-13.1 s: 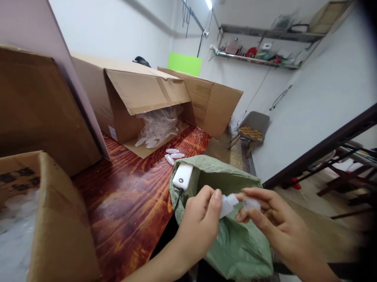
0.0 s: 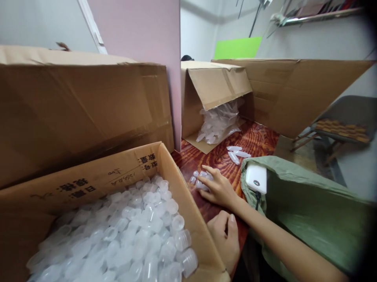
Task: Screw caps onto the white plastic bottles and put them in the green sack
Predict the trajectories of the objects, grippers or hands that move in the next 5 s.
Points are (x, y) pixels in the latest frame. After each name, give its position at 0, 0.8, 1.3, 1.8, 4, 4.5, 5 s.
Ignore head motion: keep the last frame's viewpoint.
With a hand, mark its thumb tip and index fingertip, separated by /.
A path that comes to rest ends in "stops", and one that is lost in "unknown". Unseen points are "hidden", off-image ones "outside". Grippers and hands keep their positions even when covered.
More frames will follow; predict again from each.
handful of translucent caps: (201, 181) (202, 181) (196, 181) (189, 178) hidden hidden hidden
handful of translucent caps: hidden hidden hidden hidden (137, 227) (121, 173) (212, 175)
right hand: (201, 189)/(197, 178) (199, 191)/(200, 171) (190, 193)/(196, 168) (177, 185)/(178, 175) (148, 244)/(124, 248) (101, 197)/(97, 179) (208, 173)/(206, 164)

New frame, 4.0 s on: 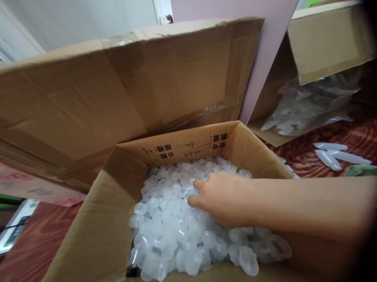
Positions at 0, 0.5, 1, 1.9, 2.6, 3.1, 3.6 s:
handful of translucent caps: (203, 196) (217, 142) (295, 171) (290, 173) (278, 174) stops
right hand: (218, 214)/(195, 207) (210, 158)/(205, 141) (290, 168)/(288, 157) (291, 174)/(292, 161) (299, 179)/(295, 168) (306, 177)/(296, 174) (320, 177)/(310, 180)

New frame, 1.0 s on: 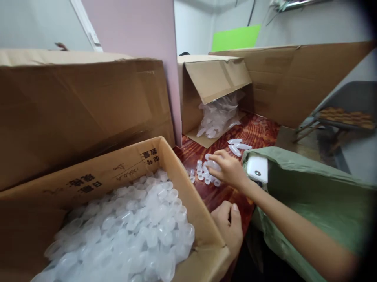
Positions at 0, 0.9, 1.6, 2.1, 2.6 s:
left hand: (234, 204)/(235, 221) (233, 205)/(235, 220) (234, 206)/(234, 221) (243, 208)/(235, 223) (245, 209)/(237, 217)
right hand: (209, 165)/(208, 157) (212, 170)/(210, 160) (220, 170)/(217, 163) (223, 168)/(219, 168) (228, 166)/(225, 169)

